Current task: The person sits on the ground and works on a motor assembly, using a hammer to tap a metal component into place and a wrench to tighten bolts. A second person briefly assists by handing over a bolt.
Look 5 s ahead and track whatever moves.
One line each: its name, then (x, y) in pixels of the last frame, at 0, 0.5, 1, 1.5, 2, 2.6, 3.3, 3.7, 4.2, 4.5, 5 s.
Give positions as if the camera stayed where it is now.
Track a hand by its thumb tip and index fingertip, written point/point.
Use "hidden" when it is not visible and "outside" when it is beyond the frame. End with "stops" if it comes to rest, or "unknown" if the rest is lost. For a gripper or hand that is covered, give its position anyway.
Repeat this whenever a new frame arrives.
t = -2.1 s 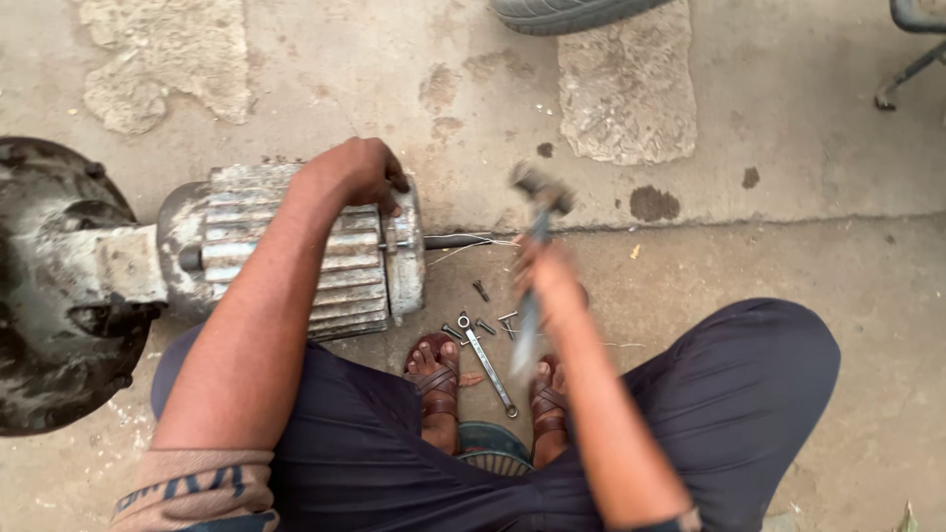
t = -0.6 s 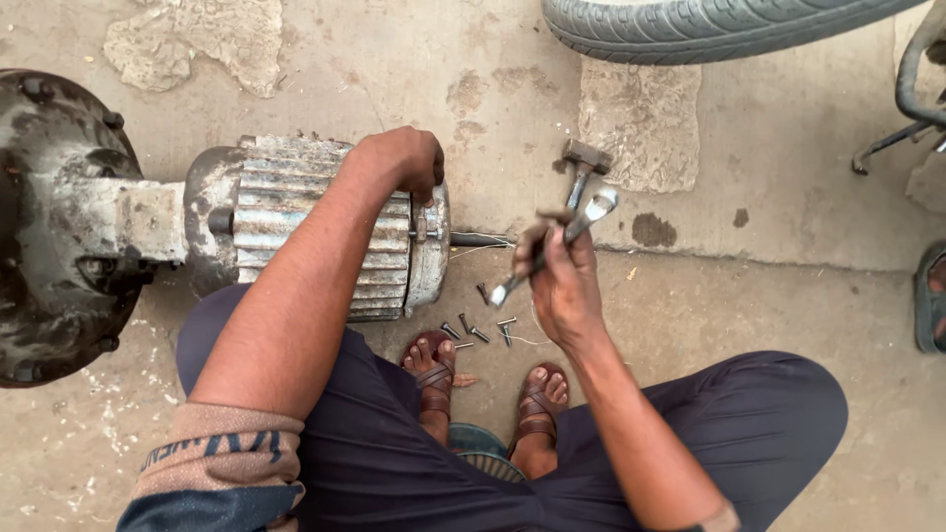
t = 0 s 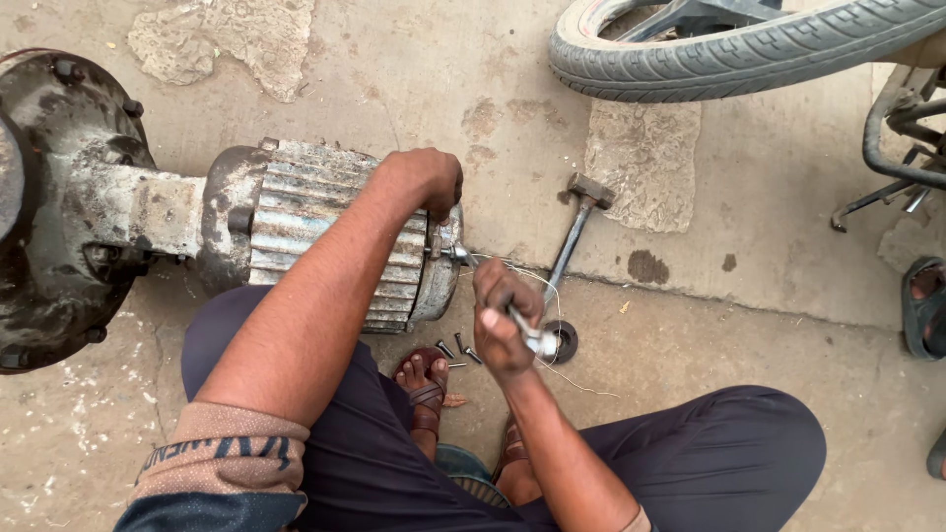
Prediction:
silver ring wrench: (507, 304) (487, 321) (489, 330) (471, 335) (501, 256) (494, 327) (476, 334) (492, 324) (468, 339) (510, 326) (502, 310)
left hand: (433, 221)/(444, 202) (434, 219)/(442, 204) (434, 219)/(440, 205) (431, 216)/(439, 203) (433, 225)/(436, 206) (433, 220)/(450, 209) (457, 244)/(465, 248) (459, 249)/(458, 248) (451, 229)/(467, 238) (439, 241)/(464, 236) (427, 266)/(467, 260)
right hand: (487, 314)/(501, 319) (471, 330)/(464, 318) (479, 343)/(485, 313) (452, 349)/(464, 343) (494, 211)/(484, 257) (492, 322)/(479, 330) (452, 343)/(459, 335) (474, 321)/(451, 312) (464, 343)/(453, 352) (510, 315)/(483, 329) (492, 285)/(481, 315)

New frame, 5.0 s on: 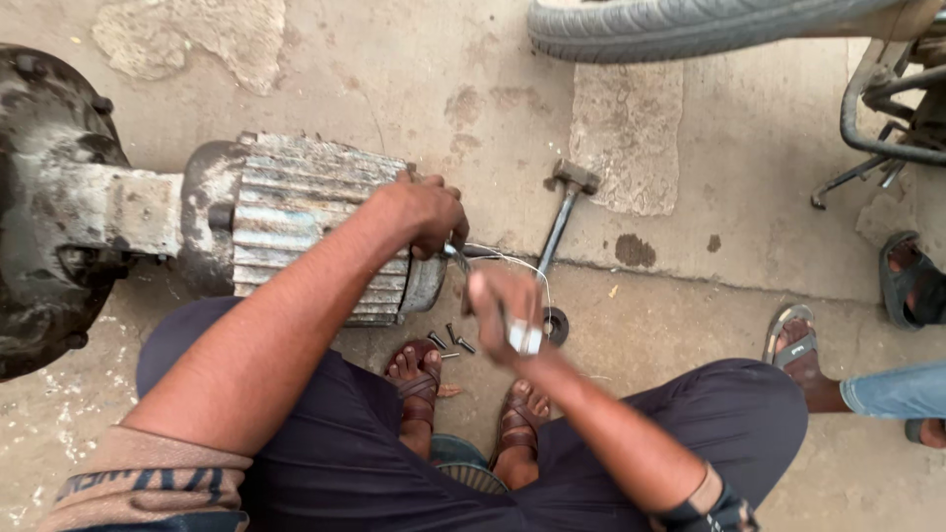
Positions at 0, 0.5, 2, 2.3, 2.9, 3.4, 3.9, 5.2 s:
silver ring wrench: (491, 296) (495, 246) (528, 266) (501, 306) (484, 309) (474, 152) (472, 261) (425, 242)
left hand: (415, 257)/(455, 249) (411, 262)/(444, 221) (466, 216)/(457, 206) (462, 212)/(457, 207) (451, 202)/(470, 207) (432, 195)/(464, 202) (411, 179)/(433, 172) (346, 142)/(344, 128)
right hand: (481, 273)/(470, 303) (471, 222)/(469, 242) (521, 230)/(511, 259) (493, 273)/(489, 287) (462, 275)/(466, 288) (450, 141)/(467, 161) (436, 271)/(444, 238) (405, 245)/(416, 233)

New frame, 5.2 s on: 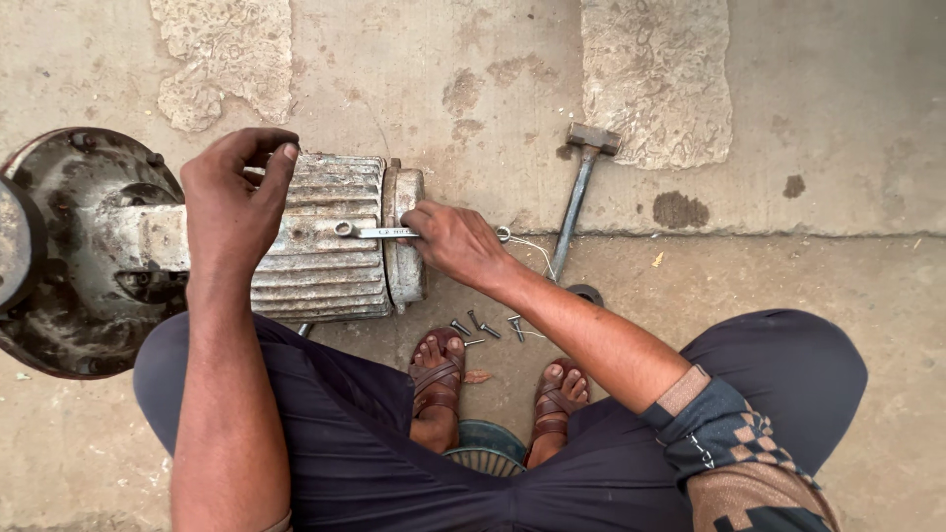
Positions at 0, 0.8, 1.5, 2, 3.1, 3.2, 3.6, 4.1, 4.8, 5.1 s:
silver ring wrench: (421, 232) (425, 231) (421, 234) (424, 228) (428, 233) (426, 232) (429, 234) (427, 231) (429, 235) (447, 233)
left hand: (291, 150)/(291, 138) (306, 157)/(305, 148) (316, 157)/(313, 146) (318, 158)/(316, 146) (325, 169)/(322, 156) (324, 168)/(320, 155) (336, 163)/(331, 151) (342, 170)/(334, 160) (359, 193)/(346, 185) (351, 199)/(340, 190)
right hand: (402, 237)/(411, 224) (407, 235)/(409, 219) (394, 241)/(406, 218) (401, 238)/(409, 217) (402, 240)/(413, 224) (404, 239)/(414, 225) (400, 240)/(411, 223) (405, 238)/(416, 226) (408, 238)/(414, 220) (433, 231)/(430, 217)

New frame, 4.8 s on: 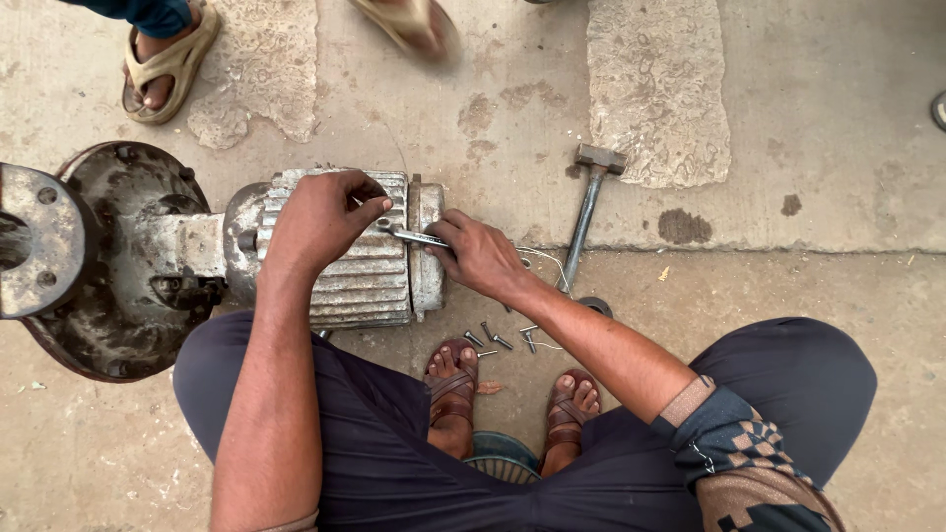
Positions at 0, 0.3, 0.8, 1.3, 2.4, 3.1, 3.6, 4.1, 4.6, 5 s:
silver ring wrench: (451, 245) (466, 244) (565, 340) (558, 348) stops
steel hex bolt: (503, 343) (503, 343) (503, 343) (504, 340) (435, 245) (434, 239) stops
left hand: (388, 204)/(374, 197) (380, 211)/(368, 203) (432, 228)/(419, 216) (430, 230)/(423, 202) (413, 213)/(432, 206) (414, 230)/(429, 211) (409, 224)/(428, 204) (414, 227)/(424, 203) (427, 208)/(429, 191) (380, 198)/(376, 173)
right hand: (428, 249)/(435, 233) (451, 244)/(448, 231) (557, 357)/(554, 349) (508, 336)/(501, 316) (446, 251)/(454, 239) (437, 249)/(448, 233) (429, 259)/(438, 242) (424, 262)/(433, 243) (431, 260)/(436, 237) (433, 262)/(438, 239)

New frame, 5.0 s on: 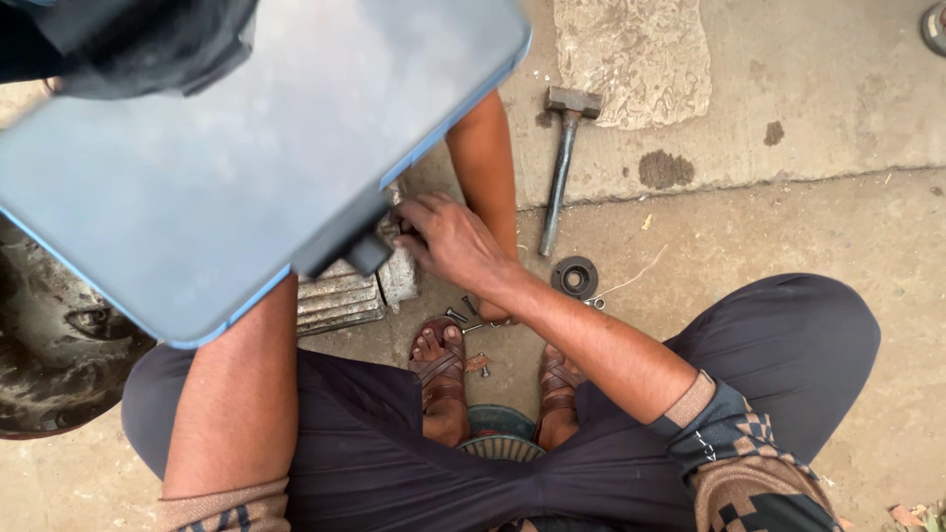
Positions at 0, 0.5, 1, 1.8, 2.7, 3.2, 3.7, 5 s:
steel hex bolt: (391, 228) (393, 226) (396, 224) (393, 214) (399, 197) (388, 228) (388, 227) hidden
left hand: (325, 178)/(316, 147) (351, 206)/(345, 175) (375, 179)/(373, 152) (373, 187)/(376, 164) (366, 179)/(375, 164) (367, 227)/(377, 209) (362, 216)/(379, 200) (327, 184)/(326, 164)
right hand: (399, 243)/(401, 215) (417, 231)/(408, 221) (404, 233)/(407, 208) (397, 224)/(404, 204) (397, 207)/(399, 176) (394, 246)/(401, 222) (391, 238)/(400, 216) (402, 247)/(389, 224)

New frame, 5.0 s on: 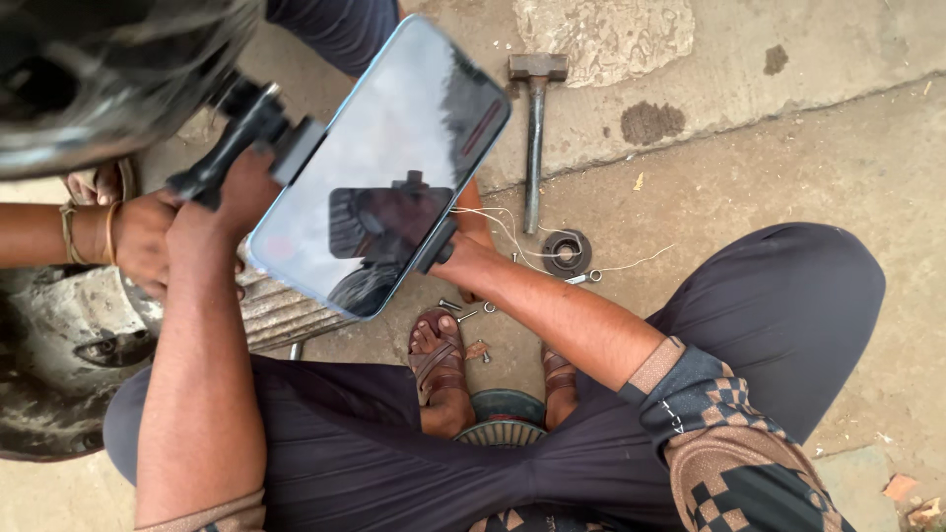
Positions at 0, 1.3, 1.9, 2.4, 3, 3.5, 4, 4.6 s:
left hand: (295, 192)/(292, 172) (326, 183)/(326, 167) (319, 177)/(319, 163) (320, 177)/(320, 162) (321, 175)/(323, 161) (332, 222)/(333, 196) (360, 233)/(354, 210) (362, 202)/(353, 190)
right hand: (380, 243)/(364, 222) (353, 238)/(357, 217) (352, 245)/(355, 215) (353, 241)/(357, 215) (353, 242)/(355, 215) (356, 237)/(361, 219) (444, 203)/(446, 170) (469, 267)/(467, 232)

